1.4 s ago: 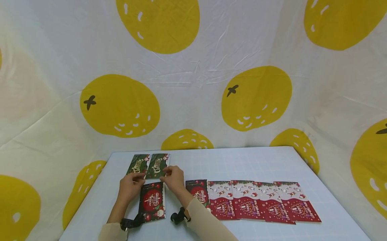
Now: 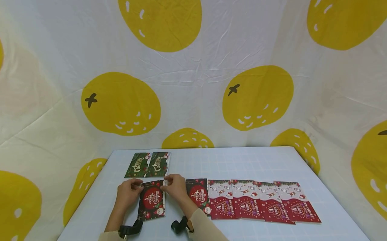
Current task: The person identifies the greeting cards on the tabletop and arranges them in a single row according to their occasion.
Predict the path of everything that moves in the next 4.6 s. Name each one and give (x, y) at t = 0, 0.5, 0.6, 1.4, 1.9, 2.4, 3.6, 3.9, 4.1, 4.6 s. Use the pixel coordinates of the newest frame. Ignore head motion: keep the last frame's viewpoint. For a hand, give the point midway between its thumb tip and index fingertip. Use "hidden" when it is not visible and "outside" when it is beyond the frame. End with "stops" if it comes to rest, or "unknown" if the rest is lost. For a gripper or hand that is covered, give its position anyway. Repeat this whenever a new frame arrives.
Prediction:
dark Christmas card with red circle: (152, 199) (152, 200) (152, 200) (153, 200) (153, 199) (153, 199) (164, 187) (166, 184) (168, 183) (169, 181)
left hand: (139, 187) (141, 188) (141, 188) (141, 187) (142, 185) (142, 185) (150, 185) (152, 188) (153, 189) (155, 191)
right hand: (161, 185) (159, 187) (159, 188) (160, 187) (161, 184) (162, 183) (175, 173) (178, 171) (180, 170) (181, 169)

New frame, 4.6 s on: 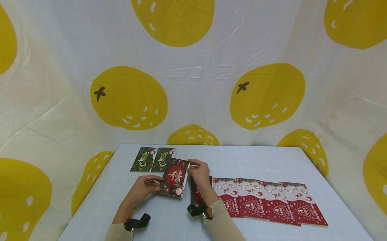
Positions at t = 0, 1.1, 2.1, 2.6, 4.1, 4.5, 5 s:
dark Christmas card with red circle: (174, 177) (163, 168) (162, 168) (164, 168) (179, 159) (182, 158) (183, 159)
left hand: (160, 186) (150, 180) (149, 179) (151, 180) (167, 167) (170, 166) (172, 166)
right hand: (187, 166) (174, 175) (171, 179) (172, 179) (187, 168) stops

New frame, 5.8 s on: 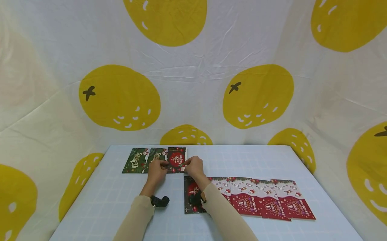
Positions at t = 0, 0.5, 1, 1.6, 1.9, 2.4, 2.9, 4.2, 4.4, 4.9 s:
left hand: (165, 169) (165, 169) (165, 169) (165, 169) (165, 169) (164, 169) (164, 169) (165, 169) (166, 167) (174, 167)

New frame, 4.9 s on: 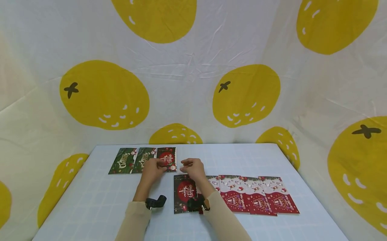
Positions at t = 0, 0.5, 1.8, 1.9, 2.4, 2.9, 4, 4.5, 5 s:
dark Christmas card with red circle: (186, 193) (186, 193) (186, 193) (186, 193) (184, 194) (185, 192) (184, 188) (185, 183) (193, 173)
left hand: (164, 167) (174, 173) (175, 178) (175, 178) (174, 179) (174, 177) (172, 173) (174, 171) (180, 174)
right hand: (180, 167) (190, 169) (192, 176) (192, 176) (192, 176) (192, 176) (191, 173) (195, 169) (206, 163)

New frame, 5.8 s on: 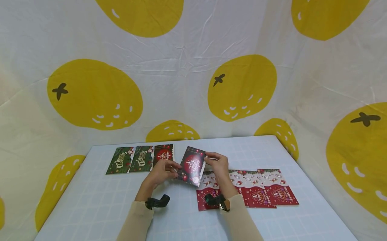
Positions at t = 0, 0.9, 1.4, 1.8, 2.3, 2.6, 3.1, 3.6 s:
dark Christmas card with red circle: (192, 166) (182, 156) stops
left hand: (177, 173) (171, 166) (171, 165) (172, 166) (173, 166) (174, 165) stops
right hand: (204, 157) (191, 165) (192, 166) (192, 166) (193, 165) (194, 164) stops

